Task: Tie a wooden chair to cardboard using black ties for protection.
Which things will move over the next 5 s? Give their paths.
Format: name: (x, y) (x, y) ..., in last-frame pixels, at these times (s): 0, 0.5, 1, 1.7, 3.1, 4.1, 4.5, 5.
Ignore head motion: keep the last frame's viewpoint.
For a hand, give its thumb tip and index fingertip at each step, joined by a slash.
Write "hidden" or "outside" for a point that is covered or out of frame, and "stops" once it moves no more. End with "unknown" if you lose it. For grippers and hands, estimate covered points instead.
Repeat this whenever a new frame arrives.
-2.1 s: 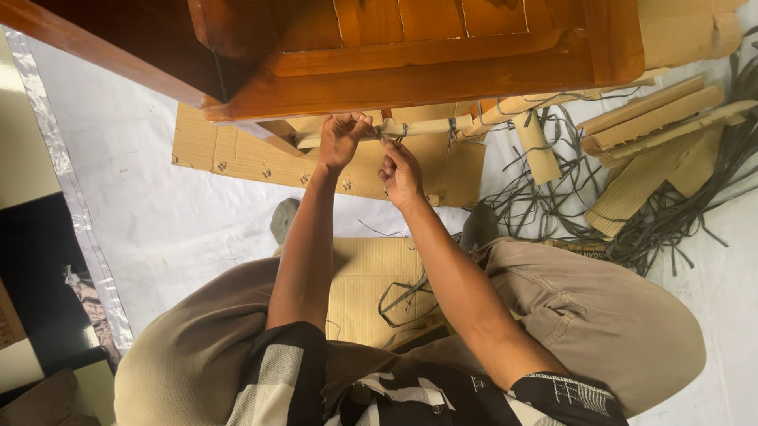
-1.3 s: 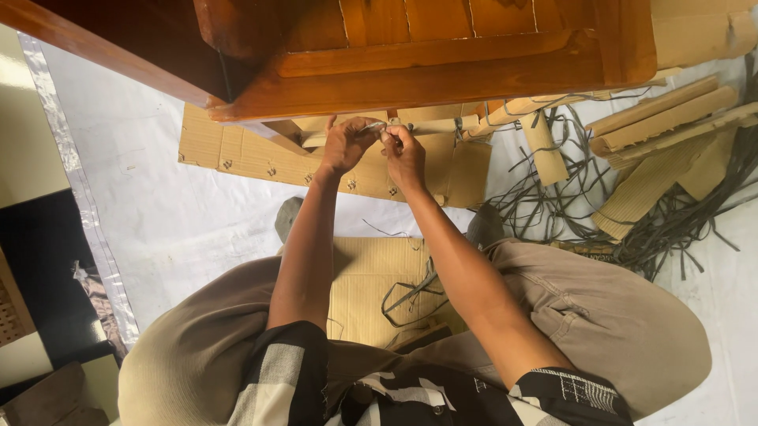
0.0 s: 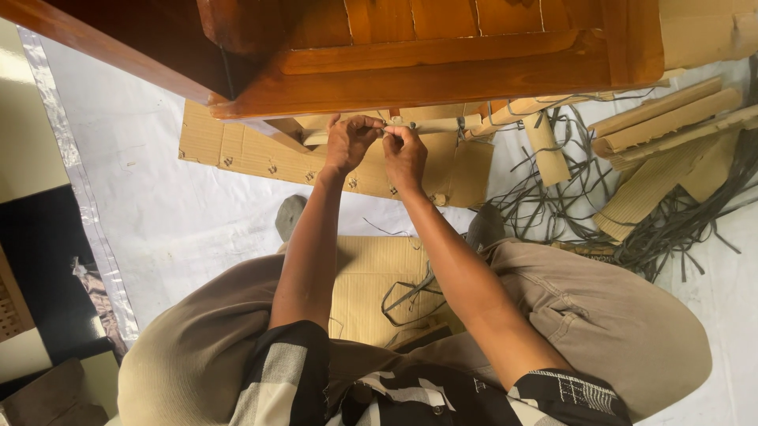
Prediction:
left hand: (379, 133)/(381, 129) (380, 133)/(378, 130) (381, 133)/(378, 132) (375, 130)/(375, 131) (382, 124)/(379, 128) (389, 129)/(380, 118) (390, 154)/(377, 134) (418, 199)/(418, 196)
right hand: (384, 138)/(384, 132) (385, 137)/(384, 132) (382, 137)/(384, 132) (380, 145)/(384, 144) (389, 161)/(388, 168) (407, 181)/(409, 187) (433, 198)/(432, 199) (461, 206)/(468, 196)

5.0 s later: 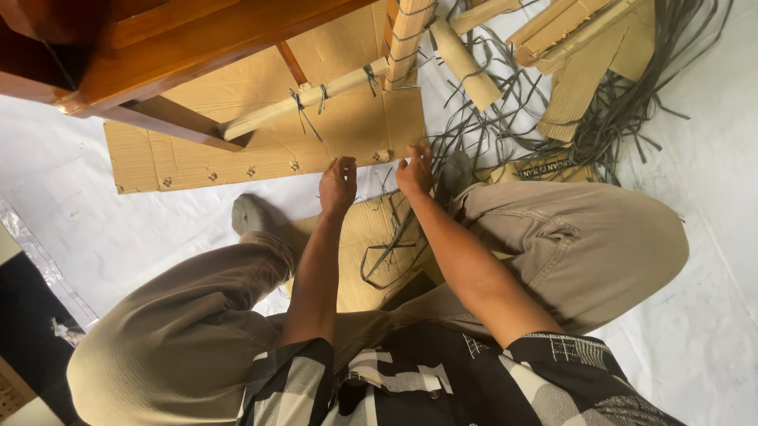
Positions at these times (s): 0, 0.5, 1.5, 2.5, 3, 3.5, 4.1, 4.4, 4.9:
black tie strip: hidden (355, 158) (306, 176) (278, 168) (267, 140) (244, 131) (239, 103) (237, 97) (240, 106)
left hand: (354, 165)/(355, 163) (353, 161)/(350, 156) (253, 134)/(245, 118) (264, 114)/(264, 121) (250, 103)/(250, 111) (232, 109)/(232, 107) (233, 110)/(235, 109) (237, 108)/(237, 107) (241, 108)/(238, 112)
right hand: (403, 161)/(408, 150) (364, 175)/(357, 162) (305, 179)/(307, 180) (259, 124)/(265, 121) (251, 128)/(255, 128) (254, 148)/(252, 148) (239, 90)/(245, 99) (239, 85)/(242, 90) (246, 86)/(251, 99)

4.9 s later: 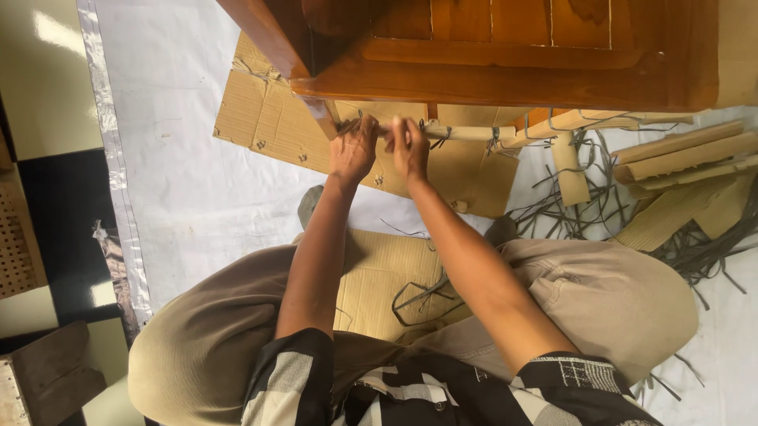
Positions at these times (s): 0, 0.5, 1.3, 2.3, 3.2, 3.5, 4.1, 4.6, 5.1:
left hand: (378, 131)/(373, 132) (375, 129)/(374, 127) (370, 143)/(369, 143) (363, 151)/(359, 139) (362, 135)/(375, 127) (369, 131)/(373, 134) stops
right hand: (394, 115)/(386, 124) (362, 140)/(379, 124) (371, 158)/(367, 165) (375, 134)/(374, 132) (374, 136)/(373, 136) (378, 136)/(380, 137) (373, 138)/(374, 138) (374, 134)/(374, 132) (375, 133)/(376, 130)

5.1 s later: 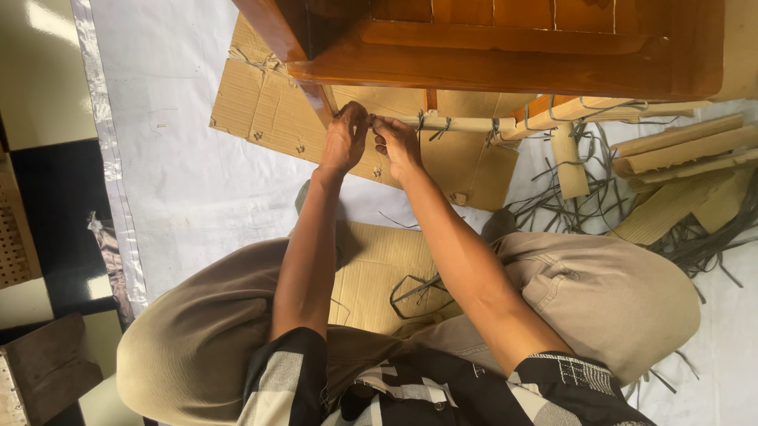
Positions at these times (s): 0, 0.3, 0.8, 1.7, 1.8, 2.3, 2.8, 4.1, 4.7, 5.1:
left hand: (369, 120)/(368, 119) (365, 111)/(366, 112) (362, 106)/(363, 110) (358, 104)/(361, 108) (358, 104)/(361, 108) (356, 105)/(358, 105) (362, 109)/(362, 112) (367, 117)/(369, 114) stops
right hand: (373, 122)/(374, 119) (372, 126)/(376, 126) (374, 140)/(374, 137) (374, 124)/(374, 122) (374, 120)/(374, 117) (372, 133)/(371, 130) (372, 122)/(373, 115) stops

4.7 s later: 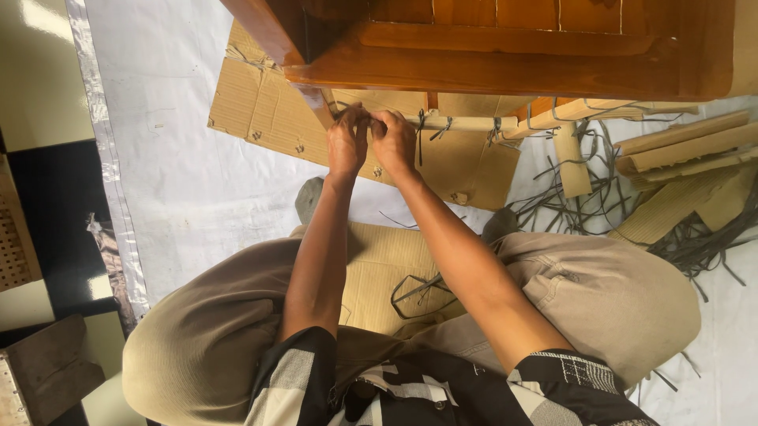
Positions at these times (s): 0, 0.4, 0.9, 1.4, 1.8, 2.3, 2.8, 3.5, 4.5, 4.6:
black tie strip: (368, 118) (368, 119) (370, 118) (371, 117) (371, 120) (370, 128) (374, 129) (368, 134) (367, 125) (367, 125)
left hand: (366, 118)/(369, 116) (365, 118)/(367, 116) (367, 121)/(368, 119) (367, 125)/(371, 119) (364, 122)/(368, 118) (362, 116)/(365, 116) (367, 117)/(367, 115) (365, 115)/(363, 119) (372, 133)/(362, 107) (373, 137)/(361, 107)
right hand: (372, 122)/(370, 116) (370, 125)/(369, 120) (373, 121)/(371, 115) (372, 125)/(371, 121) (370, 128)/(370, 124) (375, 142)/(376, 144) (374, 146)/(376, 149) (374, 151)/(375, 154) (392, 180)/(393, 179) (395, 183)/(396, 182)

